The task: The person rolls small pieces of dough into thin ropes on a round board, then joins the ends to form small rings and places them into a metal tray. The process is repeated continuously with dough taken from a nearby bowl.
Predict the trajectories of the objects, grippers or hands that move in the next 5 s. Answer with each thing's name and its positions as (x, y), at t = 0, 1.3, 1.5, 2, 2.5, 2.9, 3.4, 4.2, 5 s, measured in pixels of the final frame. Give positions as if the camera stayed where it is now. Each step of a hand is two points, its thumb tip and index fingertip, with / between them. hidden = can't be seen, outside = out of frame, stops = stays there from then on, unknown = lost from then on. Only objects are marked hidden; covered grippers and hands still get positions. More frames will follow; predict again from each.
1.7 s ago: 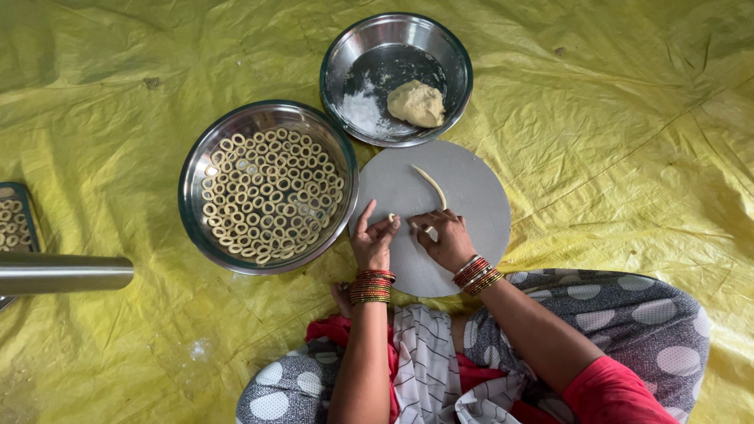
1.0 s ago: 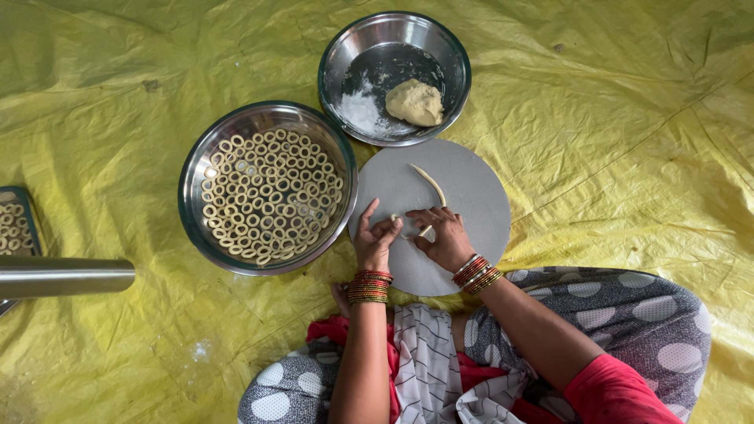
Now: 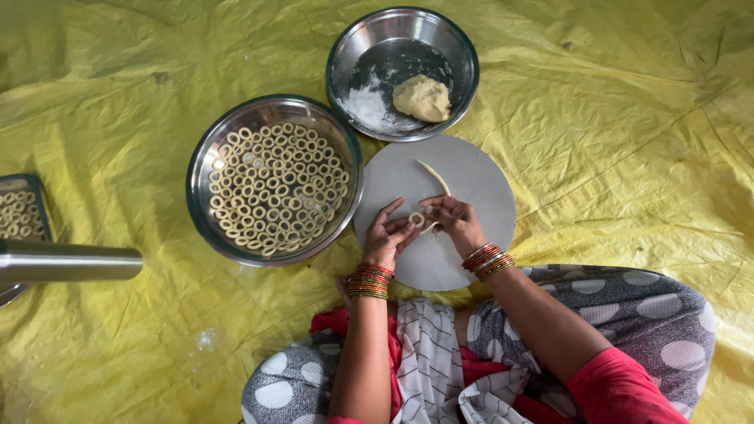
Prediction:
long dough rope: (445, 188) (445, 188) (445, 188) (445, 188) (445, 188) (454, 207) (448, 213) (437, 231) (446, 233)
small dough ring: (416, 219) (336, 167) (336, 167) hidden hidden hidden hidden hidden hidden
left hand: (411, 224)/(402, 201) (342, 169)/(335, 148) (344, 169)/(337, 147) (339, 175)/(337, 155) (350, 169)/(347, 150) (425, 240)/(419, 227) (410, 242)/(412, 235) (363, 257)/(362, 238) (352, 235)/(352, 222)
right hand: (430, 211)/(423, 206) (416, 232)/(406, 228) (417, 233)/(405, 229) (420, 233)/(408, 229) (440, 210)/(430, 202) (458, 186)/(459, 171) (447, 199)/(449, 188) (405, 239)/(414, 199) (394, 283)/(410, 236)

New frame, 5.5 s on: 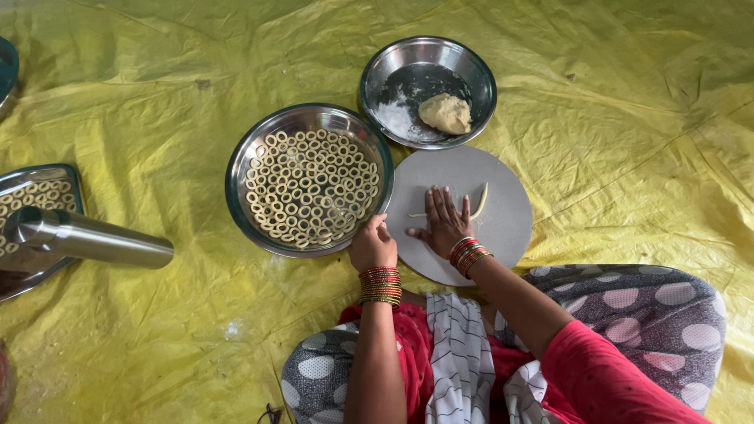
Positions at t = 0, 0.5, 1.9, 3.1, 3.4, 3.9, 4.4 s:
long dough rope: (464, 217) (466, 218) (465, 226) (480, 211) stops
left hand: (383, 226)/(384, 216) (386, 225)/(387, 217) (407, 244)/(404, 223) (417, 230)/(417, 222) (415, 227)/(415, 217) (429, 228)/(423, 213) (426, 232)/(438, 213)
right hand: (408, 233)/(432, 193) (410, 229)/(435, 189) (421, 259)/(438, 216) (439, 242)/(435, 232) (437, 233)/(429, 234) stops

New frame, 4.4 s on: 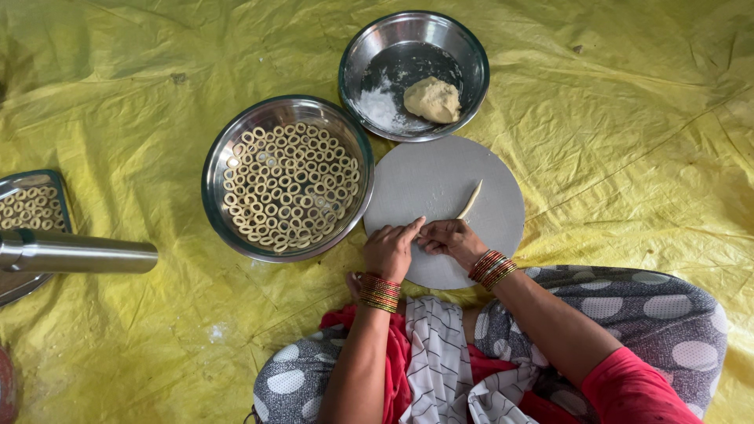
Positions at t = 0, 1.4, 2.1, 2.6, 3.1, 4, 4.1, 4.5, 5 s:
long dough rope: (464, 212) (472, 207) (474, 196) stops
small dough ring: hidden (404, 234) (413, 229) (415, 232) (414, 207) hidden hidden hidden hidden
left hand: (410, 235)/(421, 215) (408, 235)/(402, 213) (408, 230)/(398, 207) (408, 228)/(403, 210) (380, 207)/(378, 206) (375, 195)/(374, 192) (375, 196)/(374, 194) (375, 200)/(373, 193) (403, 223)/(407, 208)
right hand: (428, 230)/(421, 234) (428, 238)/(425, 226) (427, 225)/(415, 223) (426, 229)/(417, 224) (427, 207)/(420, 201) (361, 132)/(361, 129) (359, 130)/(364, 128) (362, 135)/(363, 129) (422, 224)/(425, 186)

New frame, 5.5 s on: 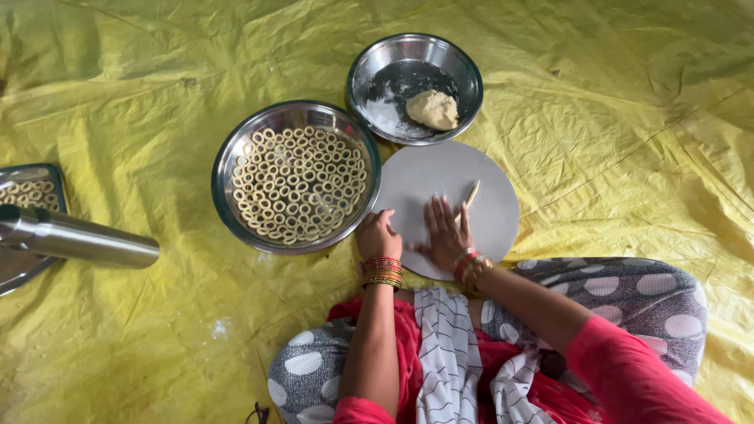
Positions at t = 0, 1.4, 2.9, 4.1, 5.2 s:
small piece of dough: hidden (435, 245) hidden (435, 239) (426, 221)
left hand: (387, 223)/(391, 211) (383, 218)/(388, 206) (382, 217)/(388, 205) (426, 239)/(425, 237) (428, 219)/(425, 213)
right hand: (408, 246)/(430, 202) (424, 285)/(446, 241) (410, 278)/(424, 235) (440, 241)/(438, 224) (440, 229)/(433, 224)

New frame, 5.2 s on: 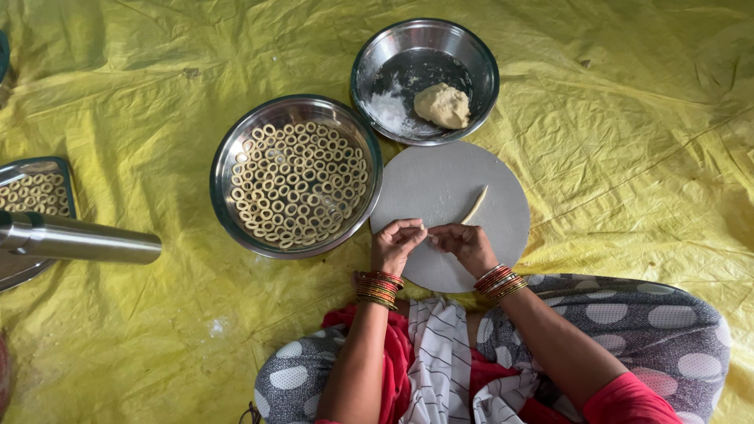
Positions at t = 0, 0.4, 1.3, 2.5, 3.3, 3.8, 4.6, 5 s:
small piece of dough: (424, 230) (429, 228) (435, 230) (429, 227) (433, 226) (367, 131) hidden hidden
left hand: (423, 232)/(421, 224) (430, 233)/(428, 221) (420, 235)/(431, 222) (419, 226)/(418, 208) (408, 222)/(407, 214) (411, 214)/(410, 209) stops
right hand: (438, 240)/(431, 233) (439, 238)/(432, 235) (446, 224)/(434, 233) (443, 225)/(430, 231) (447, 229)/(441, 226) (373, 129)/(374, 128) (368, 129)/(372, 125) (397, 129)/(395, 129)

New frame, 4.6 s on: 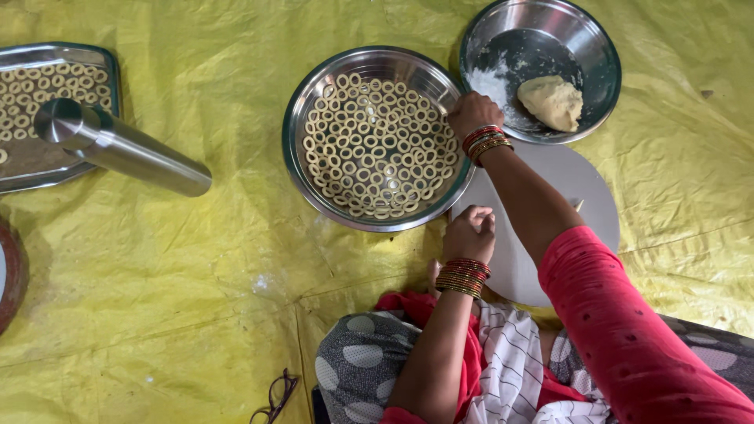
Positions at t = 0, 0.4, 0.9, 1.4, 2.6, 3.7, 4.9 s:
long dough rope: (577, 205) (577, 205) (567, 233) (563, 245) (544, 218) (538, 249) (545, 244)
left hand: (491, 216)/(488, 212) (481, 217)/(481, 212) (474, 221)/(474, 215) (472, 224)/(475, 218) (469, 241)/(455, 219) (463, 237)/(451, 204) (472, 248)/(453, 210)
right hand: (451, 117)/(455, 114) (487, 125)/(482, 125) (533, 271)/(541, 225) (564, 234)/(564, 226) (472, 221)/(496, 176) (486, 277)/(513, 232) (475, 264)/(503, 218)

